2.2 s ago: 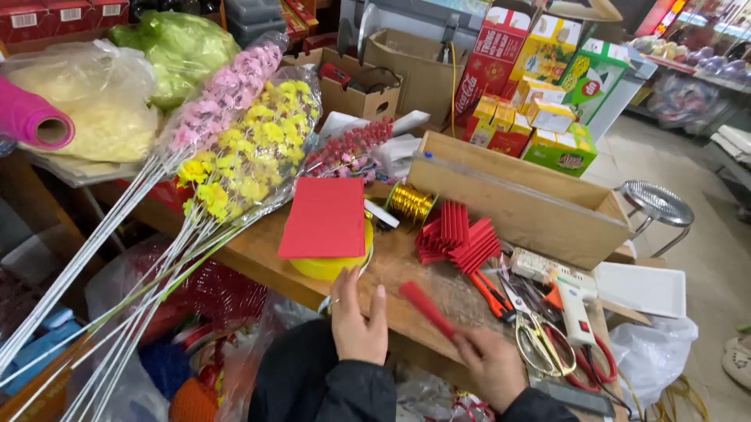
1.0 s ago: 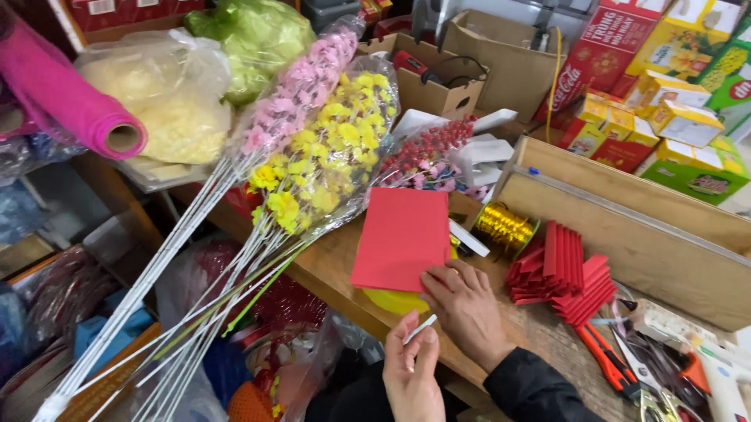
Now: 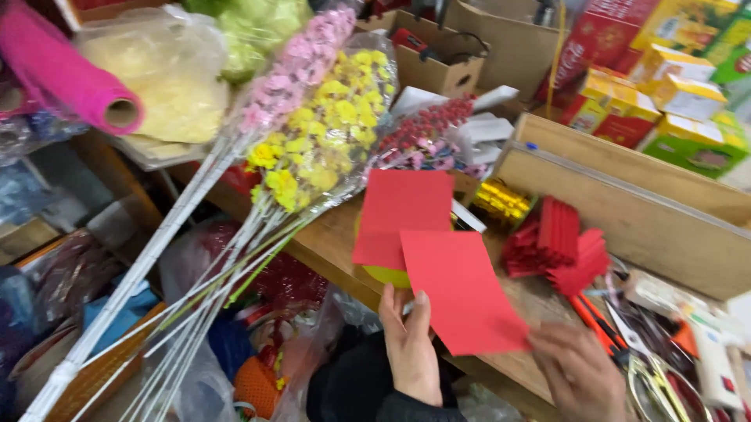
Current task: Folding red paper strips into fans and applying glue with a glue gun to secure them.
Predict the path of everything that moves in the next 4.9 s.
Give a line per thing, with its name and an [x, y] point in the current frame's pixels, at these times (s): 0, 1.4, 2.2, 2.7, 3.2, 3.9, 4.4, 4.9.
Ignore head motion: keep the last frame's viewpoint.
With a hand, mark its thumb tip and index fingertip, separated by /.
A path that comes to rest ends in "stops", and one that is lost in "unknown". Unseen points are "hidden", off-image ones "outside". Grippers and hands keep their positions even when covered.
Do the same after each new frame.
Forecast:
flat red paper sheet: [460, 291] [525, 318] [531, 318] [525, 320] [534, 331] [538, 366] [418, 214] [414, 222]
left hand: [417, 297]/[386, 290] [521, 365]/[509, 363] [522, 357]/[512, 354] [522, 367]/[520, 364] [525, 382]/[520, 368] [492, 374]/[515, 349] [409, 223]/[381, 202] [477, 282]/[465, 261]
right hand: [534, 353]/[530, 342] [567, 389]/[563, 369] [530, 408]/[549, 364] [545, 411]/[560, 371] [563, 404]/[553, 389] outside [593, 289]/[604, 274] [572, 256]/[603, 244]

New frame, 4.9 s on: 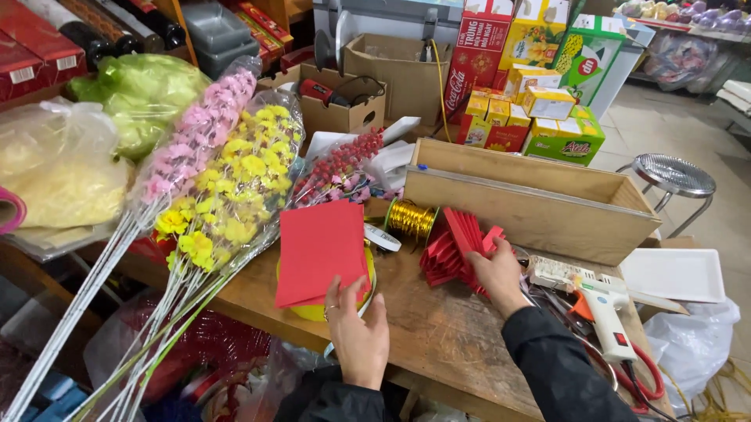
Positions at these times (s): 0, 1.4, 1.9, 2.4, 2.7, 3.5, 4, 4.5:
pleated red paper strip: [467, 238] [424, 338] [440, 343] [451, 339] [473, 342] [460, 345] [453, 350] [440, 348]
pleated red paper strip: [455, 244] [410, 368] [434, 372] [440, 366] [436, 367] [431, 341] stops
left hand: [380, 298]/[367, 282] [430, 334]/[419, 308] [395, 331]/[425, 309] [429, 334]/[424, 317] [413, 327]/[423, 331] [471, 348]/[450, 313] [458, 345]/[453, 333] [439, 334]/[440, 332]
right hand: [469, 255]/[496, 239] [435, 389]/[449, 342] [438, 384]/[456, 330] [451, 376]/[458, 334] [469, 364]/[463, 337] [455, 393]/[477, 327] [465, 379]/[461, 361] [460, 387]/[449, 372]

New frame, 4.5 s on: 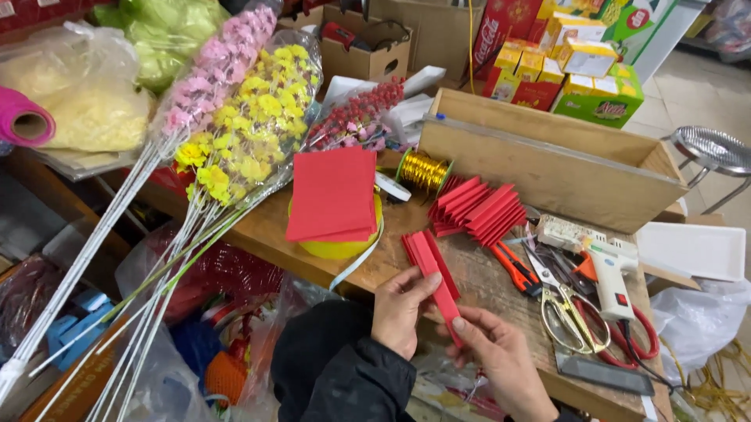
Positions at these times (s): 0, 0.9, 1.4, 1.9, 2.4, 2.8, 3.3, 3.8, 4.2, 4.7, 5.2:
pleated red paper strip: [439, 288] [427, 284] [464, 330] [464, 336] [460, 329] [460, 333] [459, 335] [460, 336] [454, 337] [457, 337] [460, 336]
left hand: [439, 274]/[440, 273] [439, 277]/[438, 272] [478, 316]/[485, 314] [477, 316]/[487, 321] [468, 294]/[484, 314] [476, 302]/[486, 313] [476, 300]/[485, 316] [471, 295]/[486, 317] [479, 313]/[482, 318] [488, 315]/[481, 324] [485, 327]/[490, 313]
right hand: [454, 323]/[446, 311] [446, 335]/[444, 315] [485, 292]/[471, 266] [487, 296]/[478, 272] [496, 294]/[482, 268] [492, 296]/[482, 268] [487, 289]/[480, 268] [483, 290]/[480, 270] [477, 293]/[474, 271] [482, 293]/[480, 282] [483, 285]/[483, 271]

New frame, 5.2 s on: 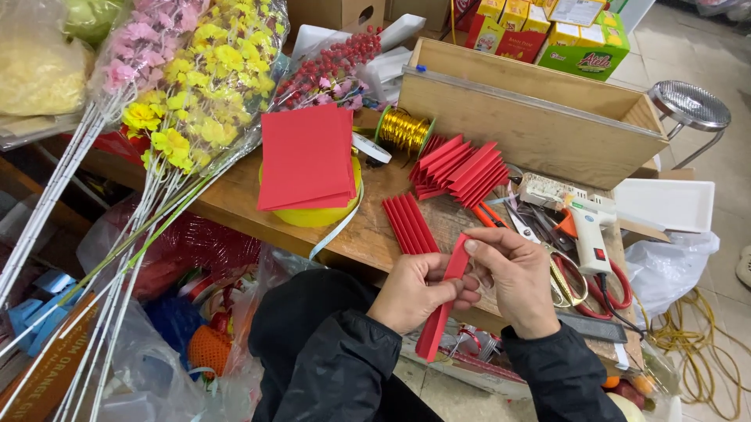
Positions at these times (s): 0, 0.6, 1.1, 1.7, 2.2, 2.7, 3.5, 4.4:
pleated red paper strip: [444, 297] [475, 253] [476, 251] [473, 238] [447, 233] [451, 234] [462, 239] [460, 248]
left hand: [468, 286]/[473, 272] [464, 314]/[483, 272] [466, 318]/[482, 262] [452, 271]/[473, 269] [436, 258]/[448, 254] [439, 261]/[450, 258] [451, 272]/[460, 266] [453, 269]/[458, 274]
right hand: [465, 244]/[466, 230] [491, 210]/[494, 198] [501, 200]/[504, 190] [498, 194]/[499, 182] [439, 276]/[432, 259] [437, 279]/[433, 263] [458, 251]/[457, 250] [472, 228]/[464, 230]

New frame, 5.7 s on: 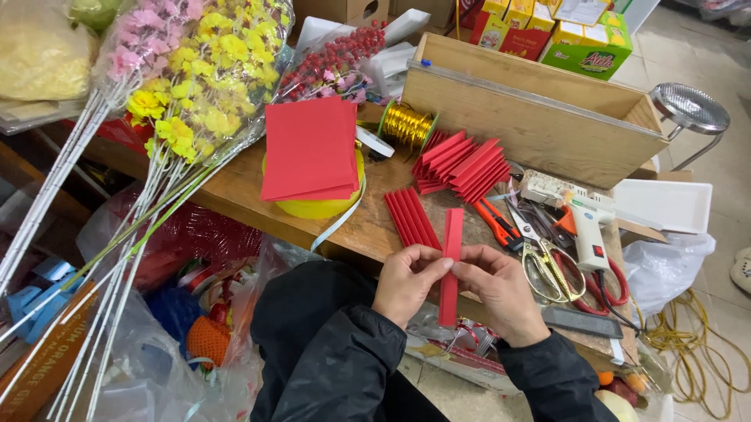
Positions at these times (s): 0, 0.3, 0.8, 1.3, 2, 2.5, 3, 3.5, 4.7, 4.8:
pleated red paper strip: [451, 267] [452, 268] [467, 277] [485, 248] [463, 268] [462, 278] [461, 282] [464, 284] [487, 253] [490, 249]
left hand: [450, 262]/[445, 256] [451, 263]/[449, 262] [473, 279]/[466, 275] [446, 248]/[449, 256] [467, 274]/[460, 281] [460, 275]/[457, 268] [459, 279]/[457, 272] [458, 280]/[456, 271] [473, 272]/[476, 255] [487, 280]/[474, 241]
right hand: [448, 265]/[451, 254] [459, 268]/[457, 257] [479, 256]/[479, 255] [501, 284]/[492, 276] [472, 269]/[470, 264] [466, 277]/[467, 267] [465, 277]/[466, 270] [466, 280]/[470, 273] [482, 273]/[487, 234] [491, 264]/[492, 230]

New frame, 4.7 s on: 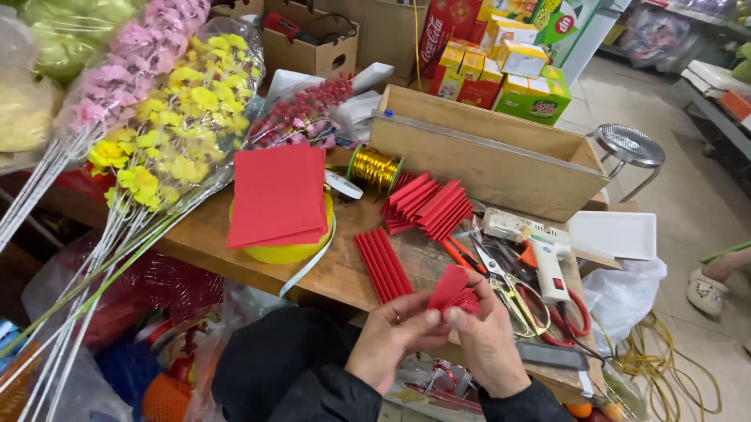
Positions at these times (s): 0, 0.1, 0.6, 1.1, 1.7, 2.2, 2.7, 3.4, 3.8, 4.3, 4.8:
pleated red paper strip: [453, 293] [456, 289] [467, 294] [469, 298] [478, 307] [479, 313] [481, 323] [500, 335] [496, 342] [492, 342] [485, 339]
left hand: [440, 313]/[443, 295] [453, 322]/[440, 281] [450, 317]/[442, 283] [448, 314]/[437, 289] [458, 323]/[448, 297] [454, 326]/[446, 306] [457, 334]/[447, 313] [485, 359]/[460, 326] [480, 357]/[460, 350] [474, 355]/[446, 351] [462, 355]/[444, 343]
right hand: [448, 314]/[453, 273] [456, 304]/[457, 269] [463, 319]/[473, 258] [467, 320]/[479, 280] [476, 324]/[492, 295] [478, 329]/[497, 306] [483, 335]/[503, 317] [497, 351]/[518, 331] [498, 358]/[513, 337] [488, 358]/[511, 341] [472, 350]/[495, 335]

